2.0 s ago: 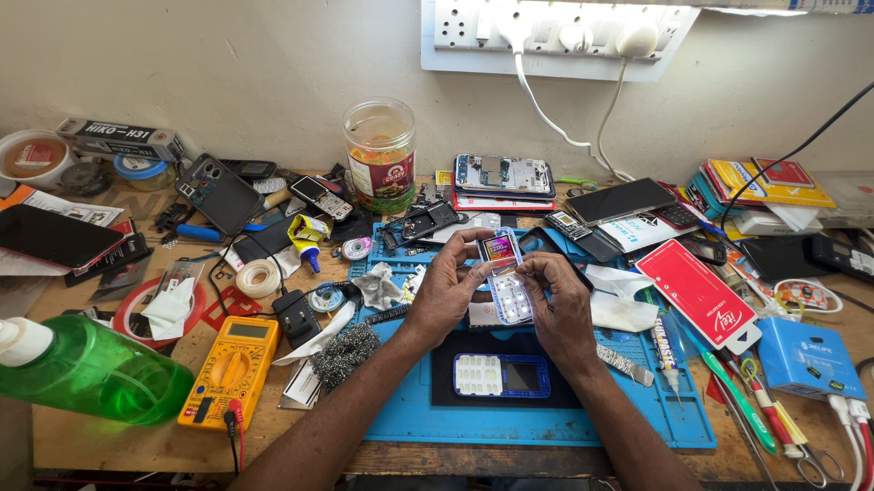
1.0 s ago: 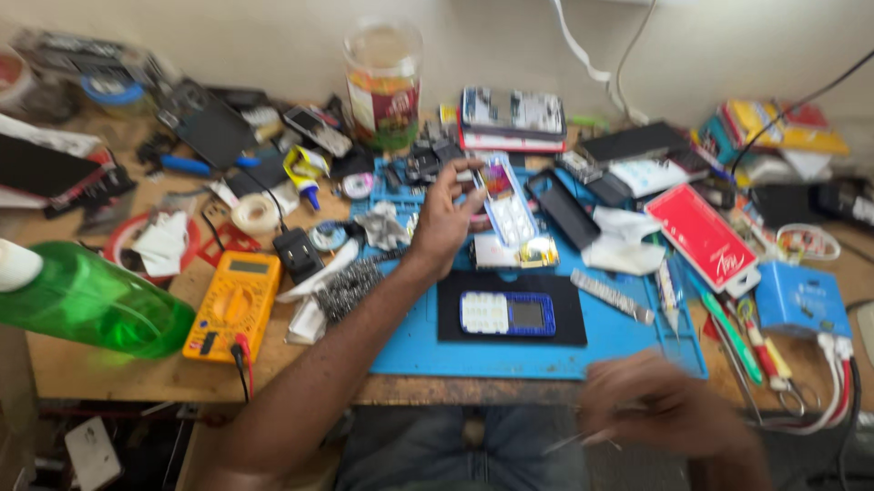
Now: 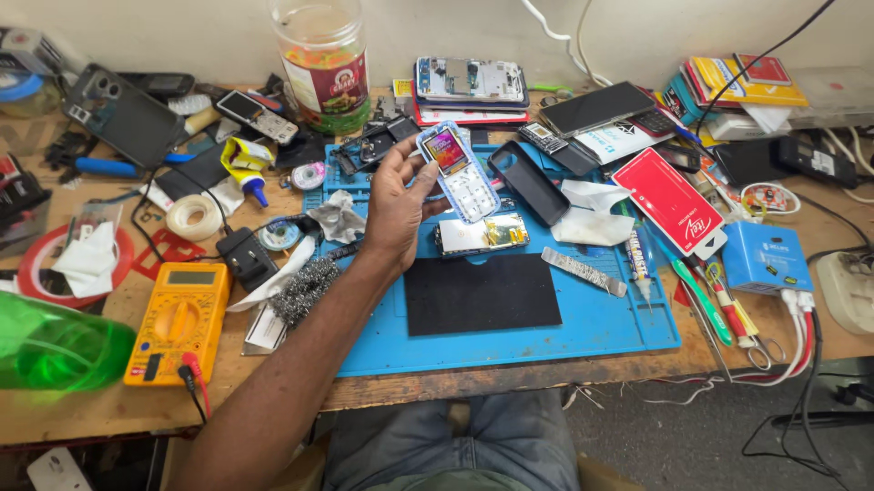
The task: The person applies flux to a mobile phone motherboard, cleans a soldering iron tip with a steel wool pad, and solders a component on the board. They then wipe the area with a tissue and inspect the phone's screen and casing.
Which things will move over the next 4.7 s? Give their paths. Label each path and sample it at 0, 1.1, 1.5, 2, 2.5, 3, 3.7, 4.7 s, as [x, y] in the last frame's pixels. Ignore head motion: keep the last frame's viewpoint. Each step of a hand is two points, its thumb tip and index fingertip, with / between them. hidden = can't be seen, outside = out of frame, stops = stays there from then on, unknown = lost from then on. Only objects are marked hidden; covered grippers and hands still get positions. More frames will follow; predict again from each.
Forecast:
light blue keypad phone body: [457, 172] [468, 177] [455, 164] [492, 173] [485, 176] [475, 155] [483, 160] [499, 182]
dark blue phone front casing with keypad: hidden [506, 171] [467, 162] [474, 170] [482, 178] [471, 159] [481, 166] [503, 175]
left hand: [435, 165]/[430, 139] [449, 172]/[443, 147] [439, 166]/[440, 145] [452, 159]/[462, 137] [459, 173]/[467, 139] [453, 167]/[459, 132] [457, 169]/[460, 128] [480, 189]/[489, 159]
right hand: outside/[705, 434] [484, 205]/[517, 144] [449, 187]/[471, 141] [510, 156]/[486, 158] [495, 200]/[502, 160] [500, 192]/[512, 144] [496, 200]/[506, 150] [505, 193]/[509, 161]

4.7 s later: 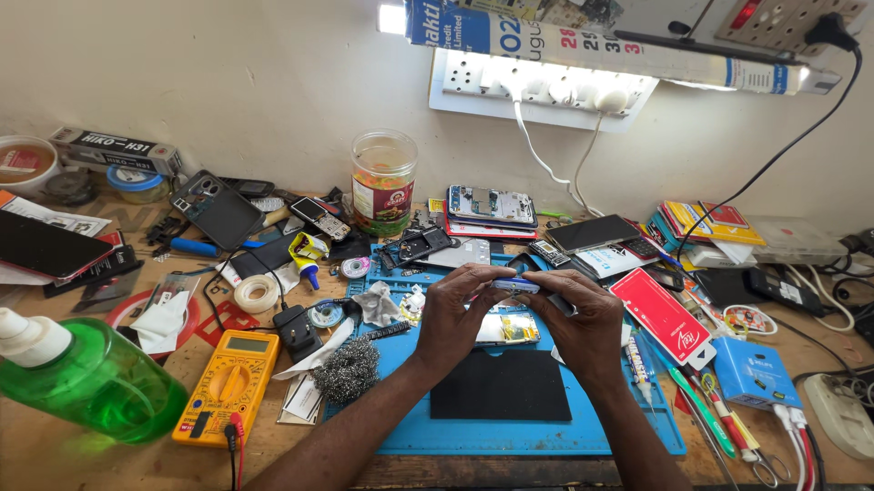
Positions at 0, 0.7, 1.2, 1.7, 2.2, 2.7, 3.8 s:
light blue keypad phone body: [520, 288] [509, 289] [507, 289] [516, 285] [526, 306] [528, 299] [531, 302]
left hand: [505, 292]/[513, 269] [499, 288]/[502, 271] [497, 290]/[498, 266] [489, 285]/[487, 268] [519, 311]/[527, 290] [511, 297]/[513, 280] [498, 295]/[498, 279]
right hand: [524, 297]/[528, 272] [526, 297]/[529, 274] [531, 307]/[533, 281] [551, 306]/[562, 283] [539, 320]/[540, 293] [540, 314]/[549, 286] [563, 325]/[575, 302]

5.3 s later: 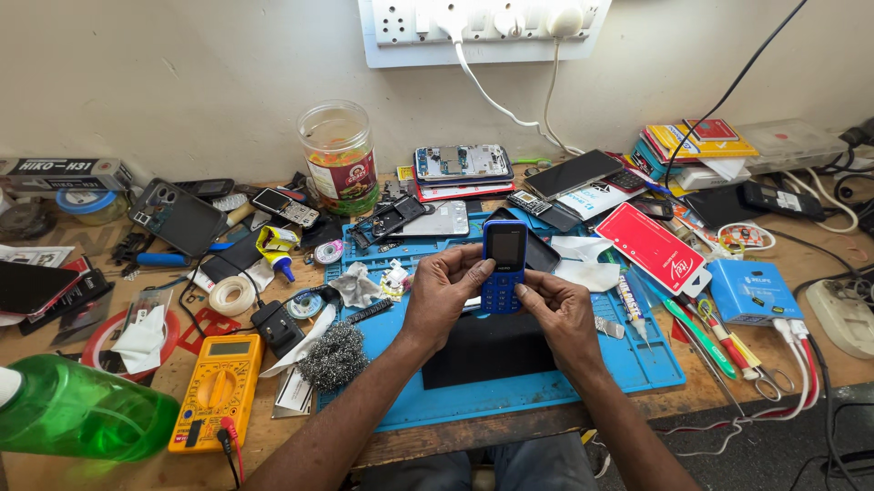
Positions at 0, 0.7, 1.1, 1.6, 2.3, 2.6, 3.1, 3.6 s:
light blue keypad phone body: [503, 267] [504, 269] [506, 269] [513, 285] [491, 337] [499, 343] stops
dark blue phone front casing with keypad: [503, 267] [504, 269] [506, 269] [513, 285] hidden hidden hidden hidden
left hand: [491, 264]/[495, 248] [491, 266]/[498, 250] [490, 265]/[498, 250] [501, 273]/[506, 250] [452, 226]/[454, 219] [475, 285]/[475, 268] [399, 383]/[393, 363] [378, 386]/[366, 367]
right hand: [520, 289]/[511, 273] [520, 291]/[513, 277] [522, 291]/[516, 273] [527, 272]/[525, 246] [497, 367]/[469, 342] [524, 372]/[503, 349] [586, 297]/[578, 280] [499, 304]/[474, 265]

